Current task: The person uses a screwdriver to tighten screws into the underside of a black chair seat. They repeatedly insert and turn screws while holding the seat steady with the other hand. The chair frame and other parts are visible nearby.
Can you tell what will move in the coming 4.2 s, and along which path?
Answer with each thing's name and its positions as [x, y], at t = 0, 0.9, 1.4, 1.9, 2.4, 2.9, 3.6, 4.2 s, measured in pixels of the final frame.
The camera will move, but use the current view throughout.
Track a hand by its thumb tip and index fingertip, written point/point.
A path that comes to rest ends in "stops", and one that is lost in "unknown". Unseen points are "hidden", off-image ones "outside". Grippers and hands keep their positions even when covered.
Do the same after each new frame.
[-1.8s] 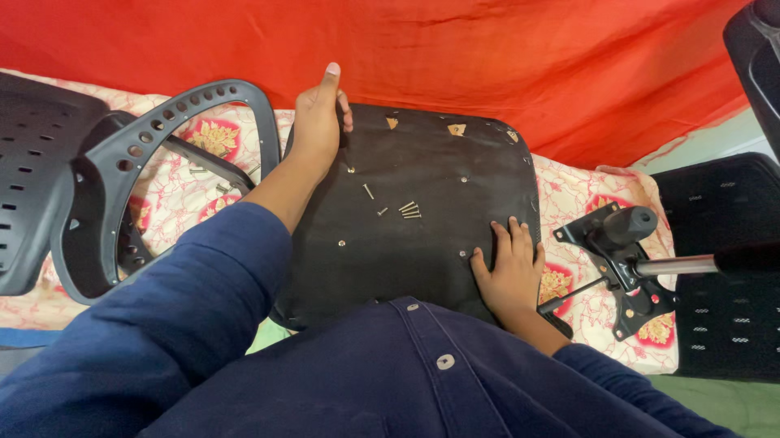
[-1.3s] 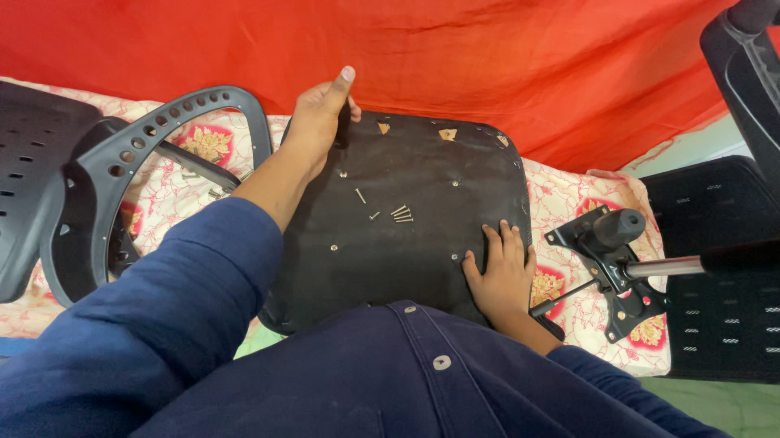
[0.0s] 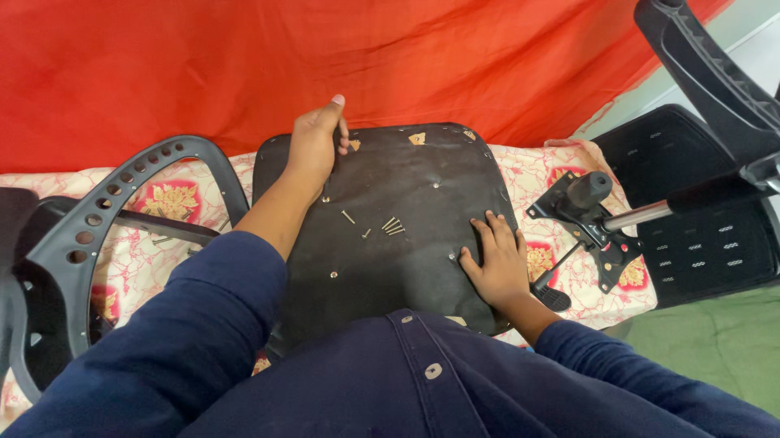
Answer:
silver screw: [325, 198] [330, 198] [335, 198] [339, 200] [348, 198] [360, 187] stops
left hand: [339, 95]/[343, 135] [314, 100]/[328, 139] [322, 107]/[337, 146] [331, 115]/[325, 139] [314, 115]/[329, 150] [321, 116]/[333, 140] [349, 104]/[366, 140] [348, 96]/[362, 131]

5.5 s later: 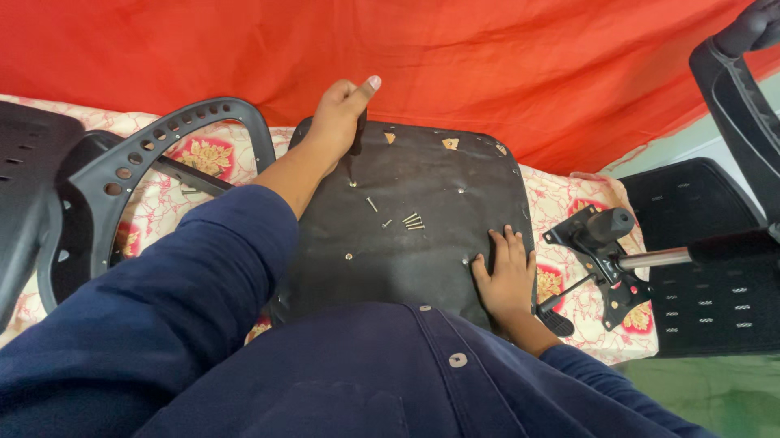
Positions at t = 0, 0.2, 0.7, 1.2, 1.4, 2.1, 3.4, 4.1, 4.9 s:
silver screw: [352, 184] [355, 184] [357, 182] [356, 183] [356, 183] [358, 184] [360, 184] [358, 179] [358, 169]
left hand: [372, 80]/[359, 108] [349, 71]/[356, 108] [357, 74]/[349, 105] [353, 69]/[361, 109] [335, 68]/[346, 105] [370, 75]/[367, 109] [372, 76]/[368, 114] [369, 75]/[365, 127] [346, 69]/[366, 112]

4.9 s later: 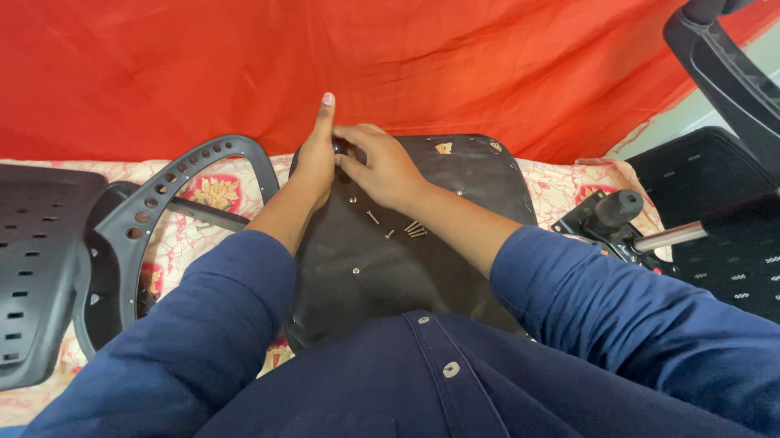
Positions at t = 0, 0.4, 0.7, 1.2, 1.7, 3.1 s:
left hand: [324, 102]/[351, 139] [331, 146]/[350, 168] [342, 234]/[333, 255] [320, 236]/[318, 258] [322, 235]/[319, 257] [323, 222]/[324, 244]
right hand: [337, 162]/[331, 133] [337, 144]/[351, 129] [327, 131]/[341, 121] [334, 147]/[346, 124] [338, 135]/[355, 128] [313, 121]/[331, 120]

